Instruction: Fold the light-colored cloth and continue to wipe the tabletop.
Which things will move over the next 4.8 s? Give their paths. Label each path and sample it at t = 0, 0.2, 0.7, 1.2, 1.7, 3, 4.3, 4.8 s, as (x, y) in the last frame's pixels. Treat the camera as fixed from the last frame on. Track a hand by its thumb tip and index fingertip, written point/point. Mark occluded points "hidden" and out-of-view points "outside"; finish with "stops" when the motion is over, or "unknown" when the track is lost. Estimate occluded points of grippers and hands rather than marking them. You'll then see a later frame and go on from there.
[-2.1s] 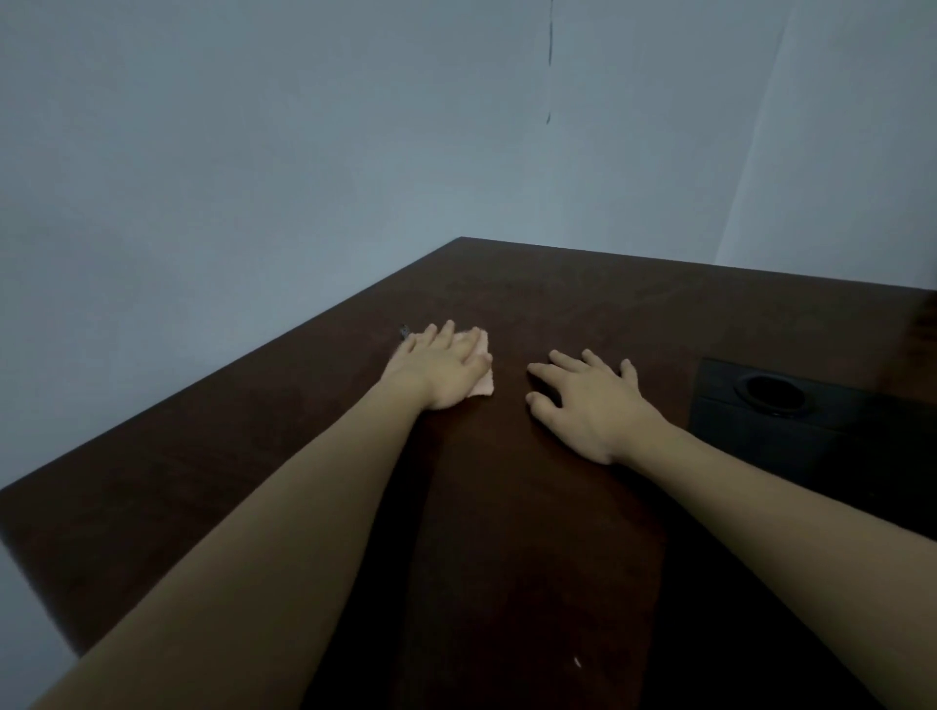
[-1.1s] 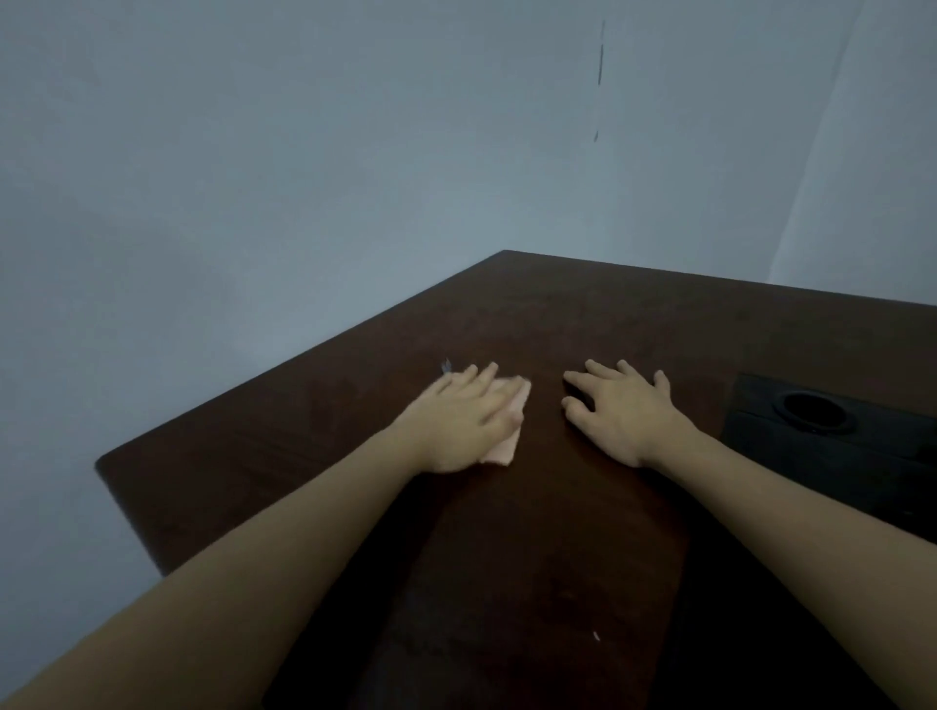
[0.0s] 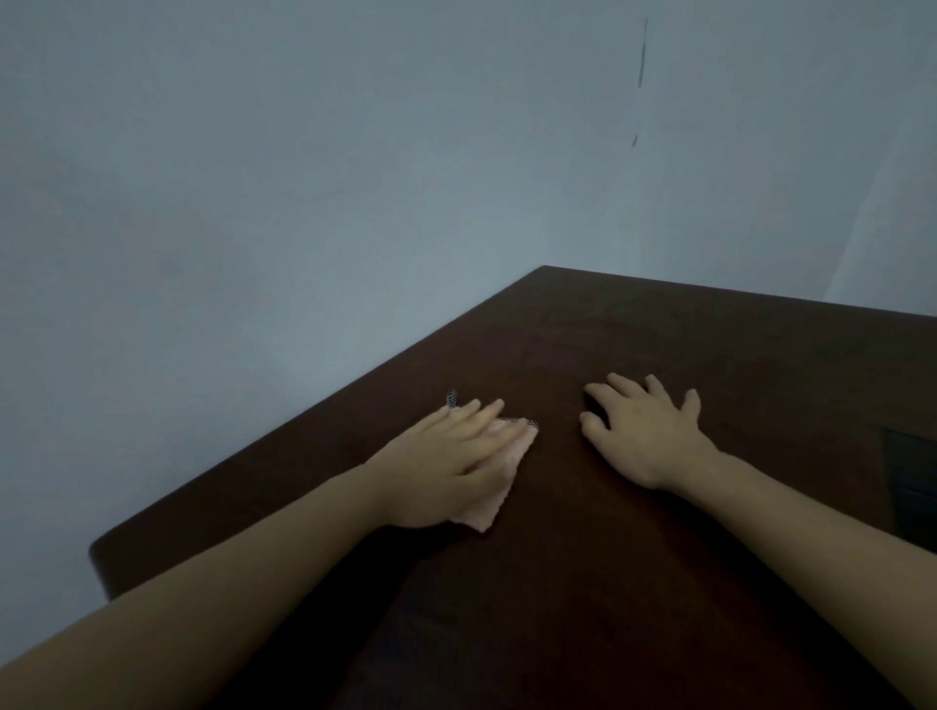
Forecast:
pale peach cleaning cloth: (483, 468) (465, 405) (482, 464) (453, 376) (400, 475) (360, 432) (494, 478) (482, 435)
left hand: (508, 459)/(524, 413) (496, 396)/(493, 367) (506, 456)/(524, 416) (477, 370)/(476, 346) (421, 470)/(444, 422) (390, 428)/(403, 393) (538, 482)/(541, 430) (525, 433)/(515, 394)

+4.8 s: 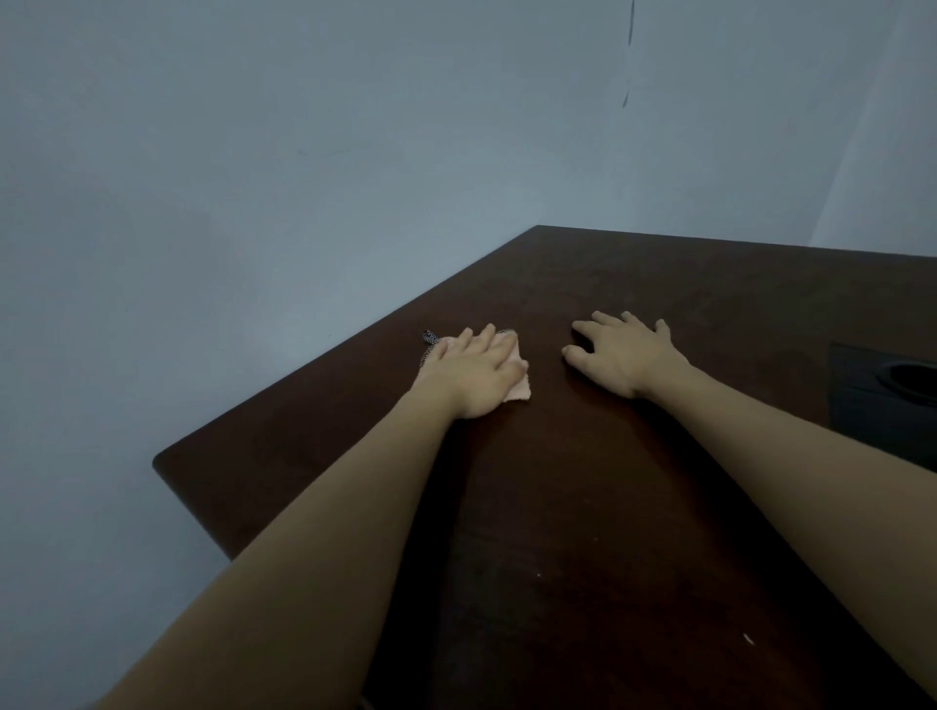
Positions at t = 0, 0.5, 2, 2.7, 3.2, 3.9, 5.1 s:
pale peach cleaning cloth: (483, 366) (439, 426) (314, 412) (257, 436) (347, 385) (283, 484) (393, 439)
left hand: (521, 361)/(512, 331) (467, 421)/(481, 378) (332, 409)/(364, 369) (276, 435)/(312, 393) (377, 387)/(384, 351) (301, 494)/(349, 437) (428, 437)/(436, 390)
right hand: (561, 346)/(575, 323) (568, 341)/(576, 323) (482, 383)/(493, 354) (484, 385)/(494, 355) (486, 387)/(494, 355) (486, 387)/(493, 356) (594, 403)/(592, 373)

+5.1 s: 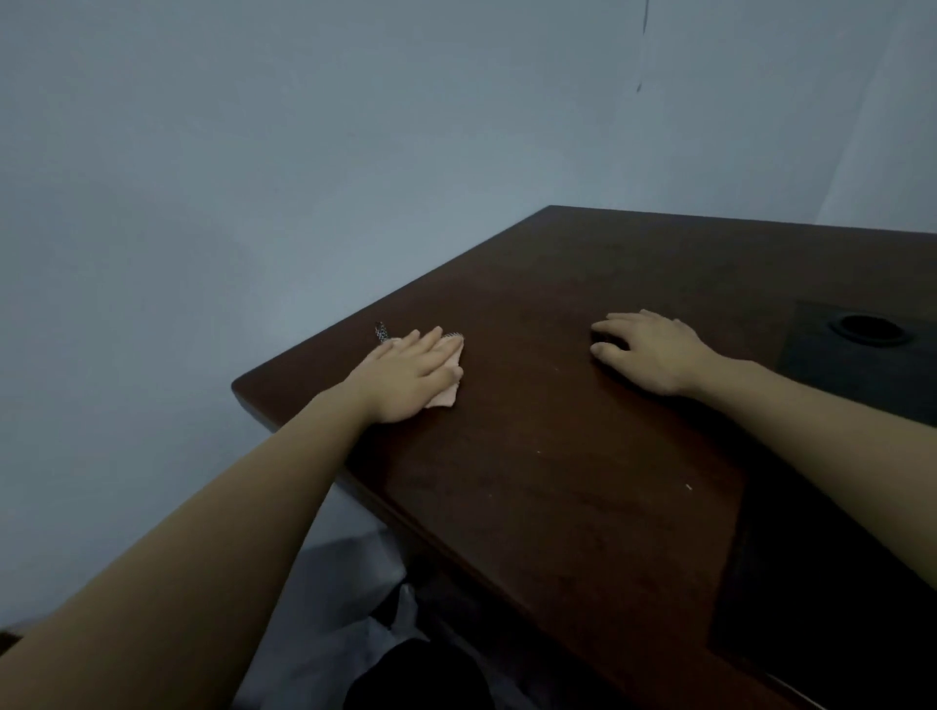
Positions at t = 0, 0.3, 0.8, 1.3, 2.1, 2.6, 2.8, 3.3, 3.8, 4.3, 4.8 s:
pale peach cleaning cloth: (425, 370) (446, 401) (473, 414) (524, 405) (534, 420) (543, 446) (559, 403) (613, 507) (638, 429) (650, 503) (757, 601)
left hand: (454, 367)/(459, 334) (484, 398)/(490, 359) (509, 412)/(516, 369) (563, 405)/(567, 361) (577, 420)/(584, 373) (592, 451)/(595, 396) (608, 406)/(607, 363) (662, 522)/(678, 448) (697, 438)/(699, 386) (713, 522)/(722, 450) (854, 641)/(846, 535)
right hand: (590, 344)/(591, 324) (589, 343)/(591, 327) (590, 343)/(591, 325) (598, 341)/(596, 328) (616, 331)/(605, 336) (676, 356)/(663, 338) (685, 361)/(672, 343) (688, 362)/(673, 345) (713, 357)/(697, 350) (808, 396)/(776, 394) outside

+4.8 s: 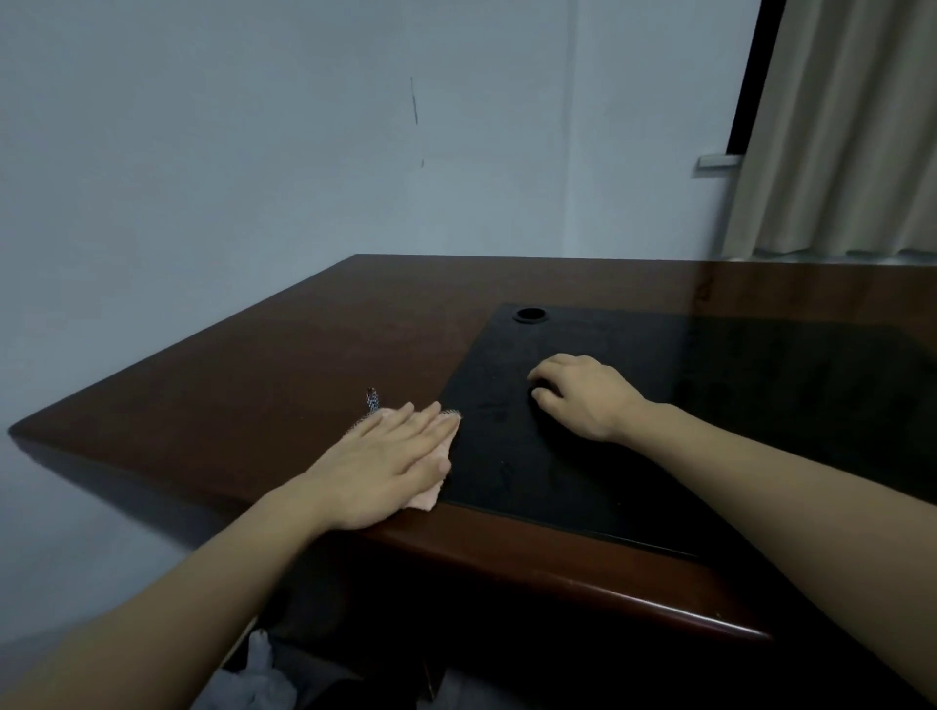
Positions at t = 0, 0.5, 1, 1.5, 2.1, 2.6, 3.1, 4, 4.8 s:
pale peach cleaning cloth: (410, 457) (409, 444) (419, 443) (463, 490) (472, 402) (516, 496) (492, 491) (554, 470) (587, 401)
left hand: (446, 457)/(460, 413) (450, 443)/(456, 402) (460, 441)/(465, 399) (506, 497)/(517, 440) (512, 400)/(507, 368) (549, 458)/(553, 412) (424, 411)/(428, 382) (470, 410)/(475, 383) (468, 410)/(475, 384)
right hand: (536, 388)/(531, 380) (523, 404)/(520, 395) (529, 401)/(526, 394) (583, 394)/(581, 383) (593, 394)/(590, 379) (570, 399)/(566, 381) (456, 478)/(456, 432) (510, 474)/(507, 421) (552, 395)/(560, 364)

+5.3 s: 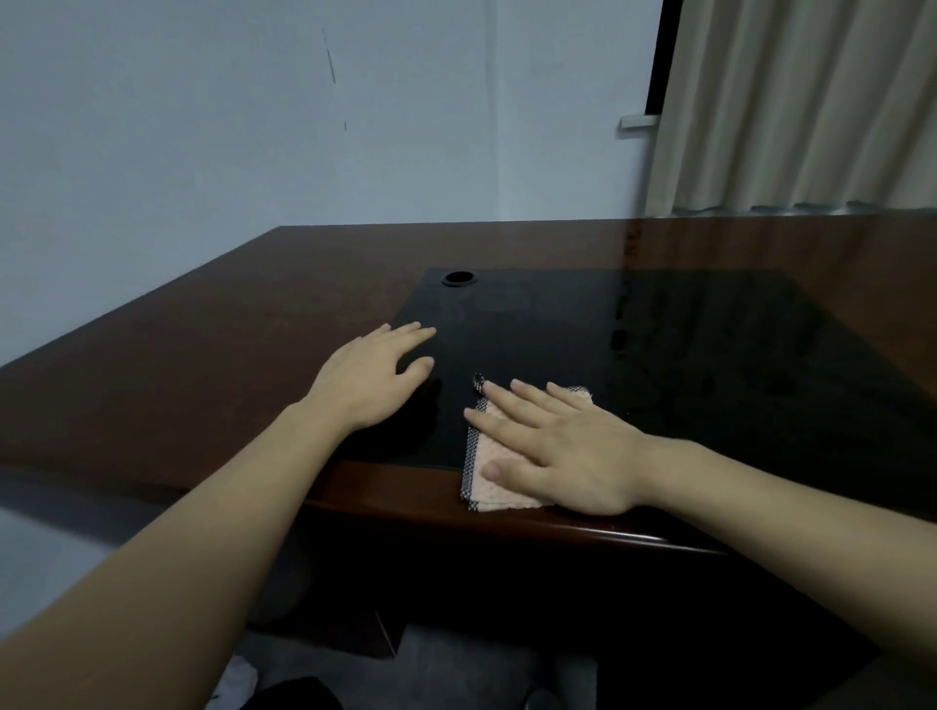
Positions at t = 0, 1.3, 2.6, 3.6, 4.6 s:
pale peach cleaning cloth: (524, 449) (628, 426) (675, 352) (696, 355) (750, 365)
left hand: (430, 357)/(434, 323) (478, 359)/(485, 334) (586, 374)/(579, 343) (586, 373)/(580, 342) (585, 375)/(592, 341)
right hand: (486, 461)/(466, 404) (591, 432)/(571, 380) (642, 350)/(640, 319) (661, 354)/(660, 323) (711, 362)/(708, 328)

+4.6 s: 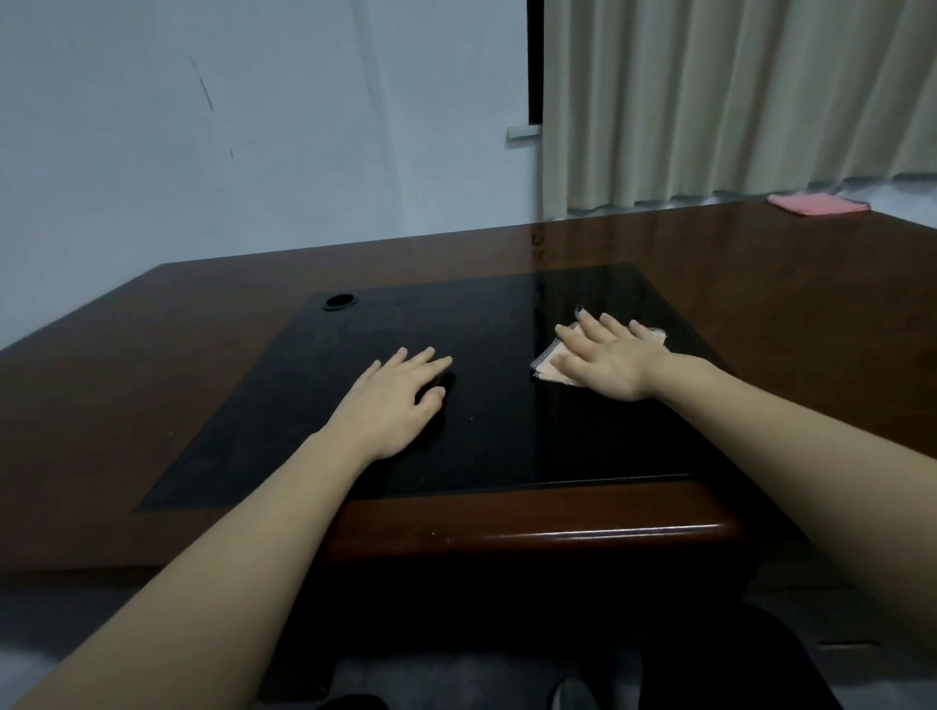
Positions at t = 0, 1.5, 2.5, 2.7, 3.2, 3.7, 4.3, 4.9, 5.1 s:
pale peach cleaning cloth: (591, 356) (674, 461) (686, 428) (677, 410) (660, 392) (693, 377) (736, 445) (743, 334) (737, 343)
left hand: (439, 385)/(448, 351) (521, 371)/(520, 344) (519, 369)/(520, 342) (521, 370)/(521, 342) (519, 370)/(520, 342) (519, 370)/(521, 341) (525, 368)/(541, 325) (649, 350)/(651, 324) (644, 352)/(648, 327)
right hand: (555, 358)/(557, 326) (651, 474)/(603, 412) (657, 438)/(616, 383) (638, 416)/(616, 367) (622, 393)/(612, 349) (656, 373)/(644, 334) (706, 451)/(657, 392) (707, 328)/(708, 302) (702, 339)/(695, 307)

